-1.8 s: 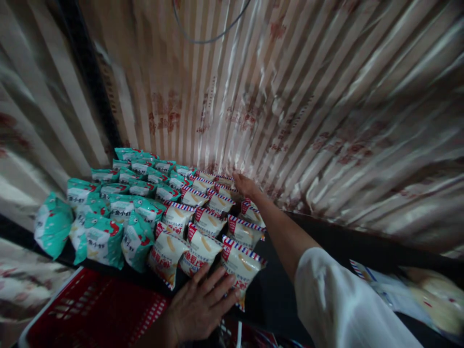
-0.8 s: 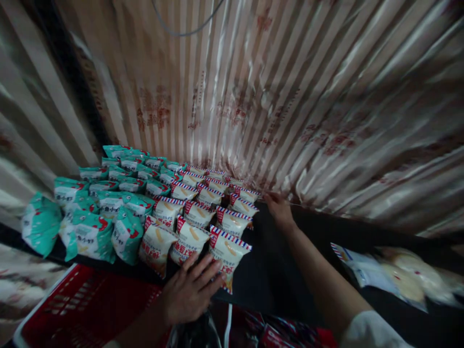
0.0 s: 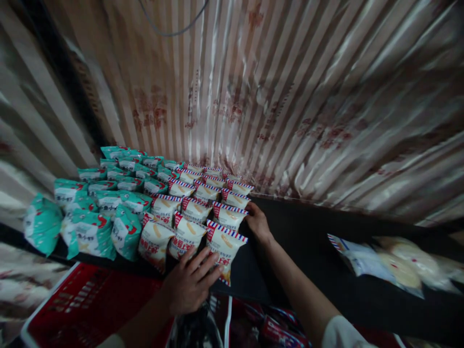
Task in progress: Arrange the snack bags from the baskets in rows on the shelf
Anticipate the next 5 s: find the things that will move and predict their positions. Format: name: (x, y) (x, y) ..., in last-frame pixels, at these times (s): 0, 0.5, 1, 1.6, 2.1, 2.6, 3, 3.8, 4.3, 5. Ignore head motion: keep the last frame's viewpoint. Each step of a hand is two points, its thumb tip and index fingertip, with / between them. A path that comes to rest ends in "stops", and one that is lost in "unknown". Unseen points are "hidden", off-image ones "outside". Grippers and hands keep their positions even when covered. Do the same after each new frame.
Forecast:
left hand: (210, 286)/(222, 269) (210, 286)/(222, 268) (210, 285)/(222, 268) (210, 286)/(221, 268) (209, 286)/(221, 268) (209, 287)/(223, 274) (222, 302)/(242, 286) outside/(253, 345) outside/(249, 344) outside
right hand: (241, 210)/(241, 204) (243, 206)/(246, 194) (239, 203)/(240, 193) (237, 199)/(239, 191) (240, 202)/(243, 193) (266, 230)/(261, 220) (312, 301)/(300, 281) outside outside outside

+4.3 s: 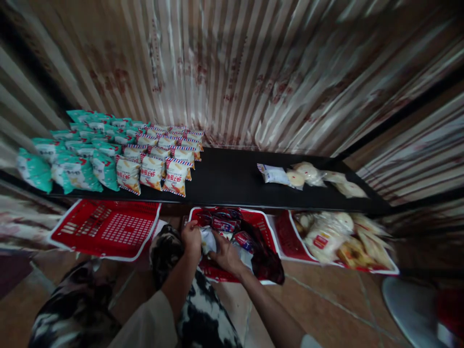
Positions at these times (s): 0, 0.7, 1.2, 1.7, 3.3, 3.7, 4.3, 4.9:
white snack bag with striped edges: (208, 241) (227, 239) (216, 210) (223, 203) (212, 144) stops
white snack bag with striped edges: (244, 257) (244, 257) (244, 257) (244, 257) (244, 257) (244, 257) (244, 257) (237, 263)
left hand: (200, 224)/(200, 222) (215, 222)/(215, 221) (204, 211)/(207, 207) (208, 209)/(207, 206) (215, 172)/(216, 165) (213, 184)/(220, 176) (215, 229)/(223, 228) (222, 292)/(227, 286)
right hand: (213, 255)/(212, 232) (240, 236)/(223, 240) (225, 224)/(223, 221) (222, 208)/(220, 205) (218, 149)/(221, 147) (217, 150)/(220, 148) (227, 207)/(225, 205) (246, 277)/(241, 261)

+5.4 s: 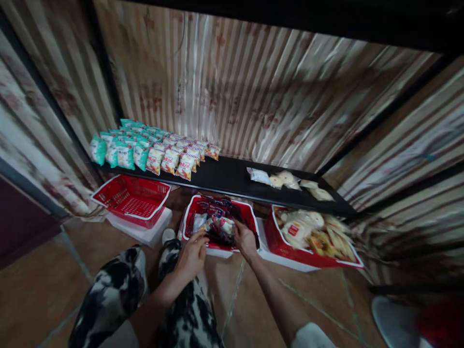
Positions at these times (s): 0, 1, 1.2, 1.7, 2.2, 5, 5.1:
white snack bag with striped edges: (221, 230) (257, 260) (263, 252) (231, 207) (232, 183) (217, 154) (218, 157)
left hand: (201, 246)/(210, 241) (245, 265)/(244, 252) (254, 261)/(251, 244) (226, 212)/(225, 208) (228, 188)/(228, 185) (215, 161)/(216, 153) (215, 161)/(216, 153)
right hand: (235, 226)/(230, 221) (268, 248)/(264, 253) (278, 241)/(271, 247) (243, 195)/(239, 198) (235, 180)/(236, 181) unknown

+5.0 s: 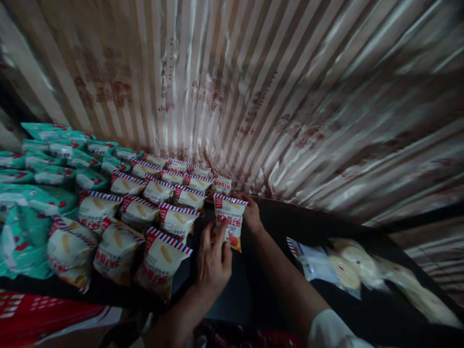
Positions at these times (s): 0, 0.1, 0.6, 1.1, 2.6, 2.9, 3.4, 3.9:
white snack bag with striped edges: (229, 220) (229, 219) (237, 214) (228, 201) (229, 206) stops
white snack bag with striped edges: (314, 262) (314, 262) (314, 262) (314, 262) (314, 262) (314, 262) (304, 284) (273, 284)
left hand: (226, 243)/(228, 221) (224, 241)/(227, 220) (226, 248)/(225, 222) (220, 245)/(222, 223) (245, 282)/(255, 275) (240, 283)/(257, 268) (240, 297)/(246, 278) (258, 304)/(246, 273)

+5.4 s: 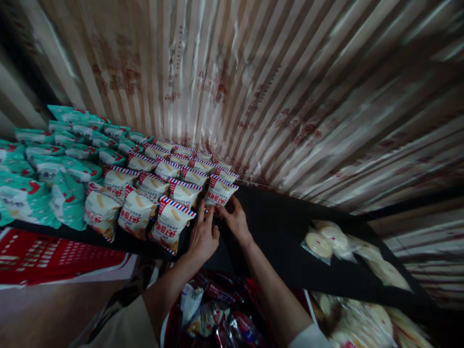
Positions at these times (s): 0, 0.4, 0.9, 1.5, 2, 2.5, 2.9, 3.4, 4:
white snack bag with striped edges: (220, 192) (219, 193) (225, 203) stops
white snack bag with striped edges: (207, 319) (207, 319) (207, 319) (214, 323) (220, 311) outside (220, 329) (218, 279) (218, 219)
left hand: (215, 228)/(215, 205) (216, 228)/(216, 205) (222, 245)/(229, 241) (212, 337)/(220, 334) (203, 336)/(197, 310) outside/(211, 312) outside/(214, 342) (213, 317)/(209, 300) (205, 265)/(206, 238)

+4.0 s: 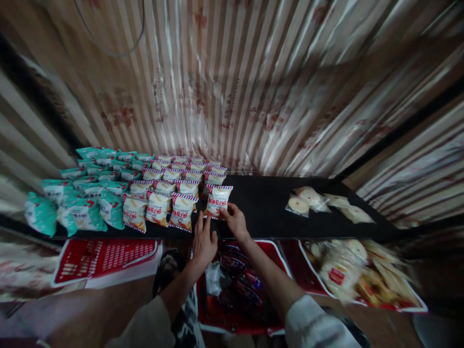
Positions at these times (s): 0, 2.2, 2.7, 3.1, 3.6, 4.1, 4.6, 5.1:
white snack bag with striped edges: (214, 278) (212, 280) (216, 268) (214, 284) (224, 279) (224, 235) (211, 210) (210, 208)
right hand: (221, 208)/(222, 205) (213, 277)/(212, 270) (221, 271)/(220, 260) (234, 305)/(221, 290) (241, 292)/(232, 275) (226, 248)/(226, 231) (212, 219)/(217, 208) (210, 217)/(218, 203)

